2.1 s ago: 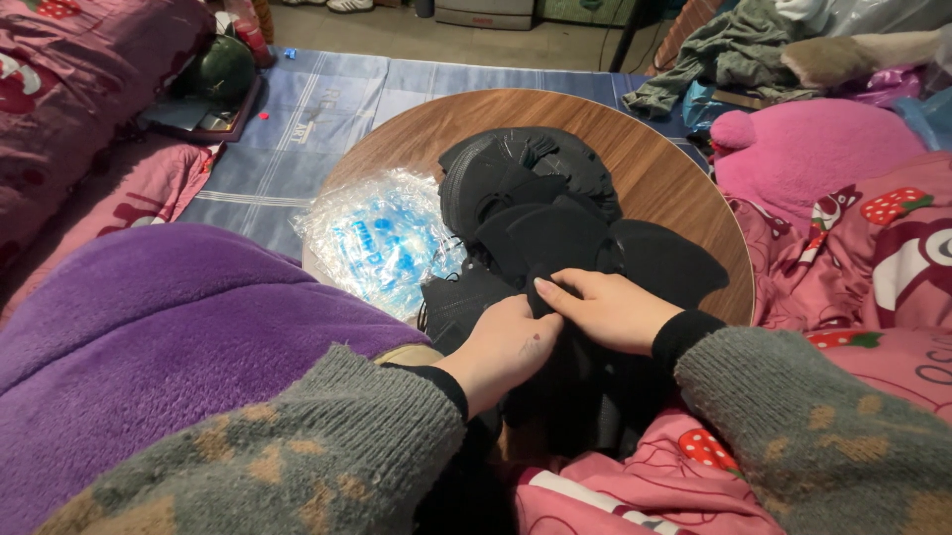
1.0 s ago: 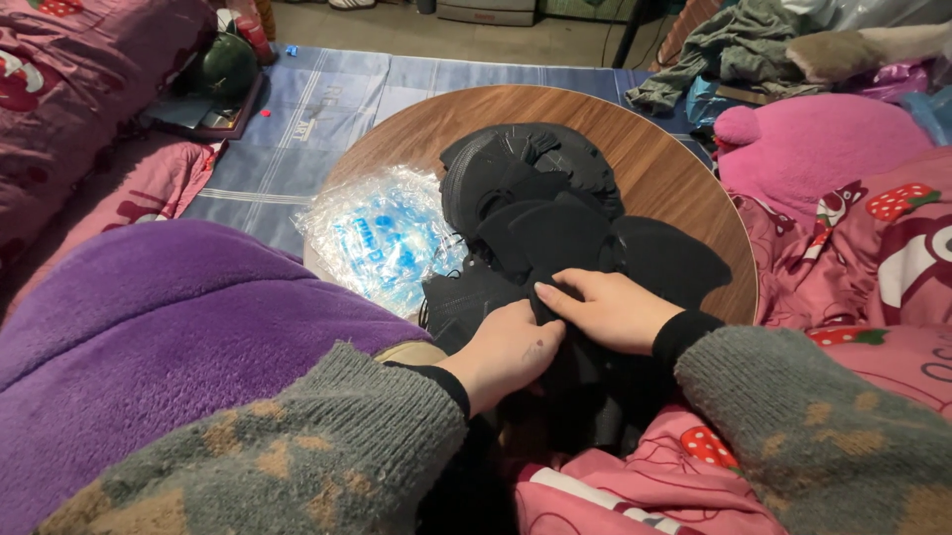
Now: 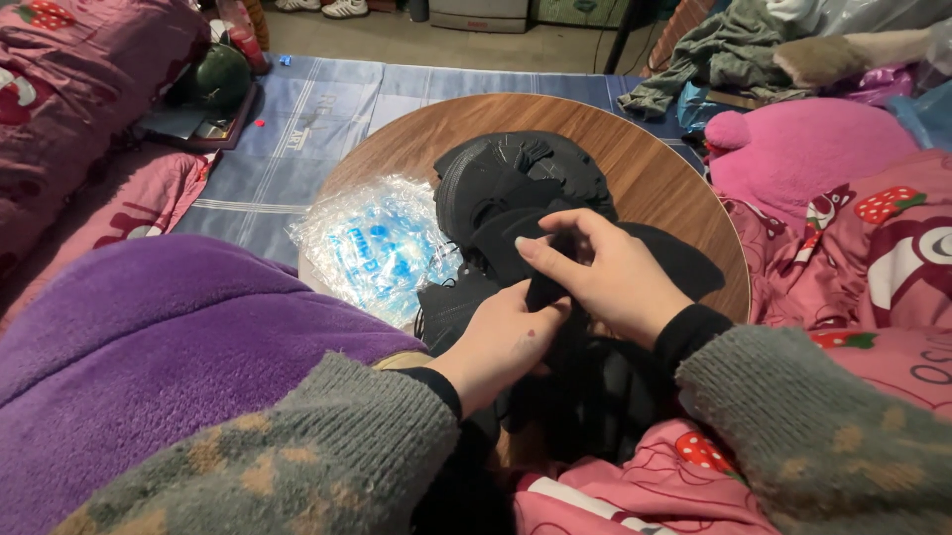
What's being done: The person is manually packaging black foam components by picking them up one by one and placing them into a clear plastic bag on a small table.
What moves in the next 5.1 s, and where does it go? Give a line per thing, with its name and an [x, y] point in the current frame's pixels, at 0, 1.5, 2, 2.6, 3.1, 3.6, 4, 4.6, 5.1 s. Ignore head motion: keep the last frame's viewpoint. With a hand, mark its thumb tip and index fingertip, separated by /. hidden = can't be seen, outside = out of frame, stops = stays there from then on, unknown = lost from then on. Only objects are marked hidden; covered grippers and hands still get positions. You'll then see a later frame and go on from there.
stack of black foam pieces: [556, 294] [504, 238] [529, 263] [538, 255] [522, 250] [533, 254] [538, 260] [541, 263] [549, 257]
black curved foam piece: [672, 262] [672, 262] [672, 262] [672, 262] [672, 262] [662, 260] [619, 151] [562, 222] [554, 246]
left hand: [572, 295]/[567, 309] [472, 207]/[476, 231] [525, 252]/[521, 247] [526, 258]/[530, 251] [518, 252]/[508, 243] [527, 258]/[515, 253] [520, 250]/[521, 266] [508, 196]/[572, 237] [559, 226]/[567, 255]
right hand: [525, 248]/[543, 226] [573, 274]/[599, 263] [565, 280]/[588, 266] [564, 270]/[593, 253] [558, 271]/[592, 249] [569, 256]/[593, 219] [658, 150]/[666, 156] [578, 185]/[584, 165] [557, 210]/[557, 187]

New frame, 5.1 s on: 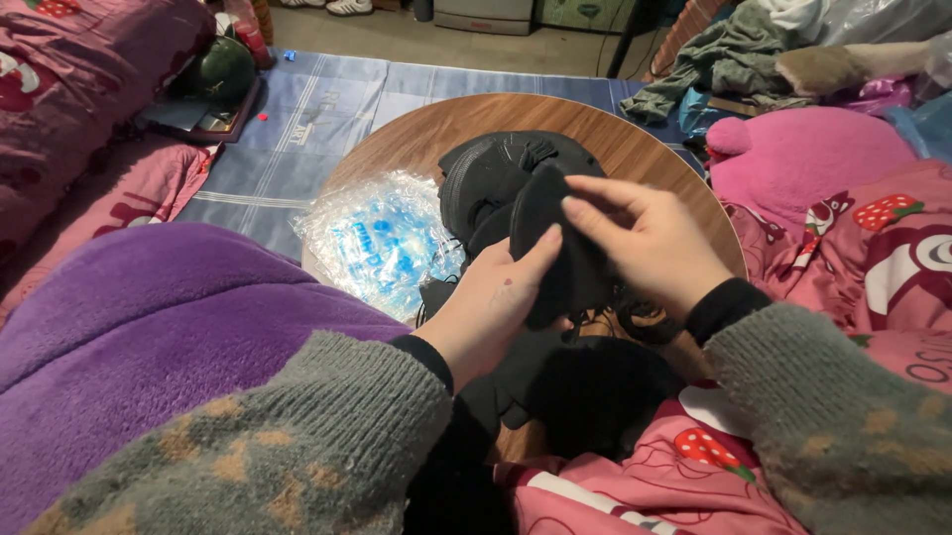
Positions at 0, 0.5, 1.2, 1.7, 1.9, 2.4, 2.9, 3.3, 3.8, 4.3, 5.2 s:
stack of black foam pieces: [553, 253] [562, 262] [561, 278] [565, 317] [568, 330] [573, 342] [573, 332] [572, 327] [569, 320] [570, 324] [571, 341]
left hand: [565, 221]/[571, 251] [558, 244]/[562, 271] [566, 273]/[566, 304] [569, 304]/[569, 314] [568, 319]/[570, 322] [586, 325]/[573, 328] [582, 319]/[573, 327] [579, 314]/[569, 322] [576, 311]/[563, 321] [582, 312]/[572, 323] [580, 333]/[565, 342]
right hand: [562, 207]/[562, 184] [552, 211]/[558, 176] [541, 231]/[549, 199] [526, 262]/[528, 241] [521, 271]/[523, 259] [520, 281]/[518, 284] [526, 271]/[523, 270] [525, 266]/[524, 264] [527, 264]/[524, 258] [525, 268]/[523, 265] [527, 282]/[526, 285]

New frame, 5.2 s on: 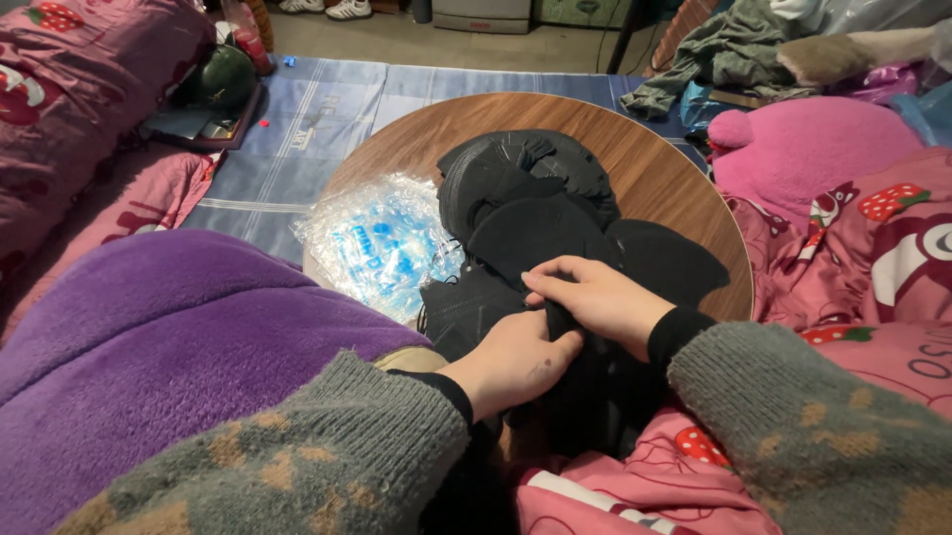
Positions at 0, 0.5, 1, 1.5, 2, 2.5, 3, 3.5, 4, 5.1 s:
stack of black foam pieces: [570, 339] [566, 329] [553, 320] [523, 251] [508, 244] [511, 243] [511, 245] [512, 247] [526, 254] [541, 265]
black curved foam piece: [669, 262] [669, 262] [669, 262] [669, 262] [669, 262] [669, 262] [659, 258] [654, 264] [650, 257] [573, 232]
left hand: [578, 331]/[564, 340] [573, 323]/[566, 339] [549, 257]/[555, 283] [472, 211]/[471, 228] [465, 188]/[501, 212] [472, 187]/[506, 216] [473, 184]/[499, 218] [484, 186]/[496, 222] [512, 188]/[519, 227] [539, 201]/[536, 232]
right hand: [523, 281]/[524, 284] [523, 271]/[520, 275] [554, 274]/[555, 270] [597, 255]/[606, 232] [601, 292]/[629, 253] [626, 283]/[633, 260] [640, 286]/[674, 254] [646, 291]/[657, 289] [618, 202]/[630, 196] [579, 221]/[593, 210]

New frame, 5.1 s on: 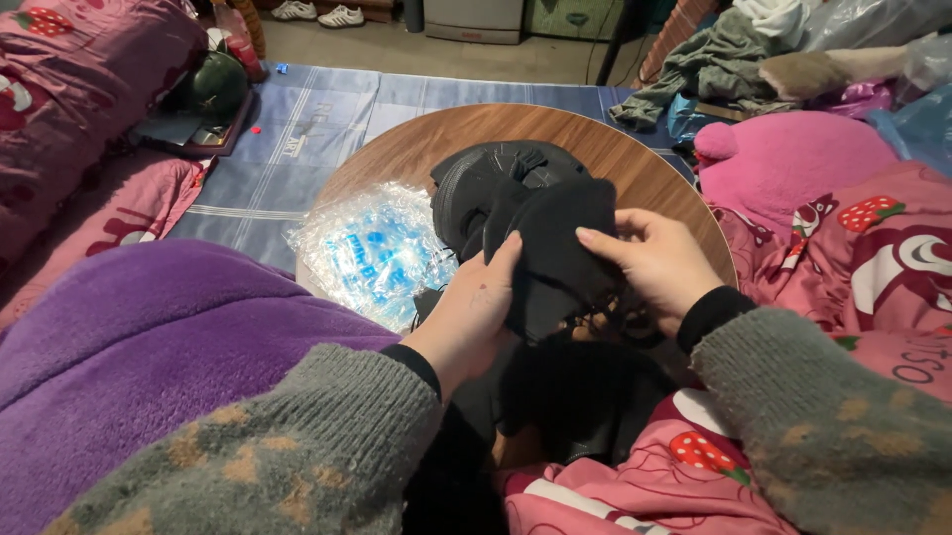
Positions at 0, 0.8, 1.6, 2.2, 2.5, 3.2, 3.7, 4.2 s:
stack of black foam pieces: [535, 275] [525, 268] [526, 263] [552, 278] [552, 275] [556, 288] [535, 263] [516, 269]
black curved foam piece: [568, 245] [598, 207] [624, 184] [574, 254] [563, 260] [562, 283] hidden hidden
left hand: [533, 213]/[530, 242] [506, 207]/[516, 236] [502, 209]/[511, 240] [519, 200]/[578, 231] [557, 218]/[575, 239] [585, 284]/[580, 296] [522, 214]/[532, 246] [490, 211]/[496, 242]
right hand: [572, 231]/[586, 221] [626, 170]/[633, 165] [659, 160]/[667, 162] [589, 209]/[599, 203] [575, 210]/[583, 199] [540, 235]/[535, 210] [580, 265]/[577, 232] [593, 311]/[619, 275]

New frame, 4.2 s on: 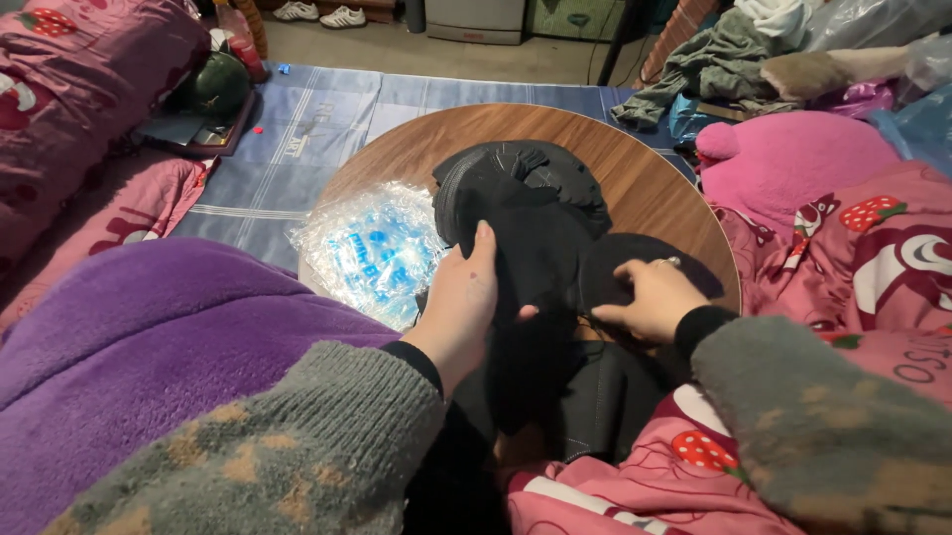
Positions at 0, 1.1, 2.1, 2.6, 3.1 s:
stack of black foam pieces: [518, 265] [519, 268] [552, 305] stops
black curved foam piece: [647, 270] [627, 276] [655, 277] stops
left hand: [493, 206]/[498, 238] [498, 224]/[504, 255] [561, 281]/[554, 304] stops
right hand: [594, 309]/[620, 273] [609, 288]/[616, 250] [588, 302]/[584, 266] stops

